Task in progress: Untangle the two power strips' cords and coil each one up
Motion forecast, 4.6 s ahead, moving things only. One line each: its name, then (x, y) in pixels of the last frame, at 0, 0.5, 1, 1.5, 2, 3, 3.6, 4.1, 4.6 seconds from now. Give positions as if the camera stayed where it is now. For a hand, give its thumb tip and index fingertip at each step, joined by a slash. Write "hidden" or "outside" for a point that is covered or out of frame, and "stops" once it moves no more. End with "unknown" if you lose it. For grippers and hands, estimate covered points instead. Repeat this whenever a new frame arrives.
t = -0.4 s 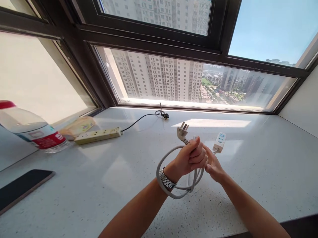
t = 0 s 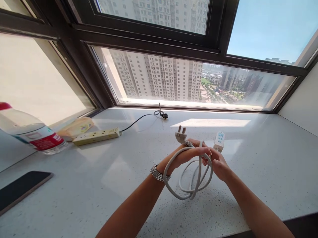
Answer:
white power strip with grey cord: (219, 141) (218, 142) (219, 145) (218, 142) (218, 142) (218, 140) (219, 144) (217, 142) (208, 141)
left hand: (209, 149)/(211, 159) (197, 136)/(201, 148) (224, 172)/(215, 162) (188, 125)/(191, 143) (193, 129)/(192, 137) (175, 119)/(173, 129) (183, 124)/(176, 134) (217, 150)/(209, 155) (210, 139)/(201, 155)
right hand: (212, 162)/(203, 156) (221, 141)/(222, 145) (225, 138)/(225, 145) (225, 137)/(221, 140) (227, 138)/(225, 137) (215, 144)/(217, 151) (261, 136)/(252, 146) (220, 137)/(223, 141) (204, 131)/(205, 136)

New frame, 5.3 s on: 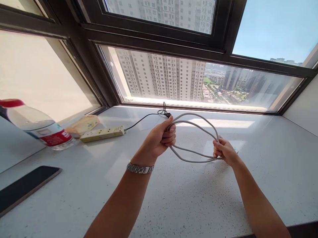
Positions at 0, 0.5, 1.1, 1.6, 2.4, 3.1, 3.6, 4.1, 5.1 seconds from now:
white power strip with grey cord: (219, 151) (230, 155) (216, 159) (238, 154) (247, 137) (229, 141) (256, 142) (260, 144) (260, 144)
yellowed power strip with black cord: (102, 134) (102, 134) (102, 134) (102, 134) (102, 134) (102, 134) (102, 134) (102, 134) (154, 132)
left hand: (175, 114)/(168, 132) (183, 123)/(184, 123) (186, 140)/(185, 145) (210, 166)/(211, 147) (221, 164)/(228, 160) (205, 164)/(208, 160) (135, 131)/(133, 126) (176, 118)/(171, 114) (169, 142)/(169, 140)
right hand: (214, 142)/(216, 147) (209, 145)/(208, 149) (213, 146)/(219, 137) (215, 148)/(215, 142) (241, 142)/(245, 130) (231, 144)/(229, 137) (257, 143)/(257, 139) (201, 168)/(198, 163) (206, 157)/(204, 158)

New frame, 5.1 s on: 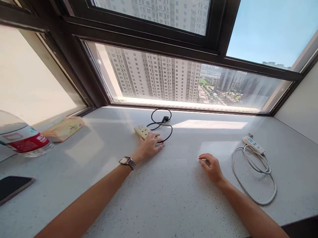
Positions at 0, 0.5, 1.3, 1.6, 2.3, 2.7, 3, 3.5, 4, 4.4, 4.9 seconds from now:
yellowed power strip with black cord: (146, 134) (178, 174) (200, 175) (200, 178) (199, 177) (207, 169) (227, 167) (218, 173) (218, 173) (219, 169) (219, 174)
left hand: (163, 145)/(163, 142) (191, 150)/(190, 150) (174, 148)/(165, 149) (175, 127)/(168, 139) (145, 110)/(149, 110) (100, 114)/(110, 115) (111, 107)/(116, 115) (192, 137)/(189, 143) (183, 130)/(179, 145) (70, 94)/(100, 129) unknown
right hand: (201, 160)/(198, 160) (205, 154)/(204, 145) (220, 149)/(219, 147) (192, 145)/(195, 138) (184, 145)/(187, 153) (214, 138)/(219, 139) (220, 130)/(223, 132) (199, 142)/(198, 138) (190, 145)/(188, 141) (196, 146)/(198, 146) (190, 154)/(195, 154)

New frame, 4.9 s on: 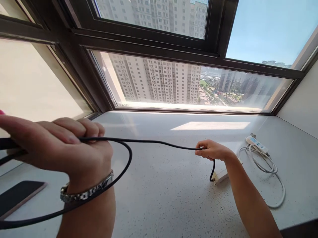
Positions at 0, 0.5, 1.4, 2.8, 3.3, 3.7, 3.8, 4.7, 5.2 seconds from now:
yellowed power strip with black cord: (224, 173) (226, 171) (225, 160) (206, 154) (211, 129) (204, 145) (200, 149) (200, 164) (229, 122)
right hand: (194, 155)/(199, 155) (190, 148)/(197, 158) (197, 151)/(198, 149) (216, 162)/(213, 152) (221, 118)/(222, 116) (206, 122)/(200, 124) (200, 125)/(193, 132) (195, 162)/(190, 157) (230, 128)/(230, 118)

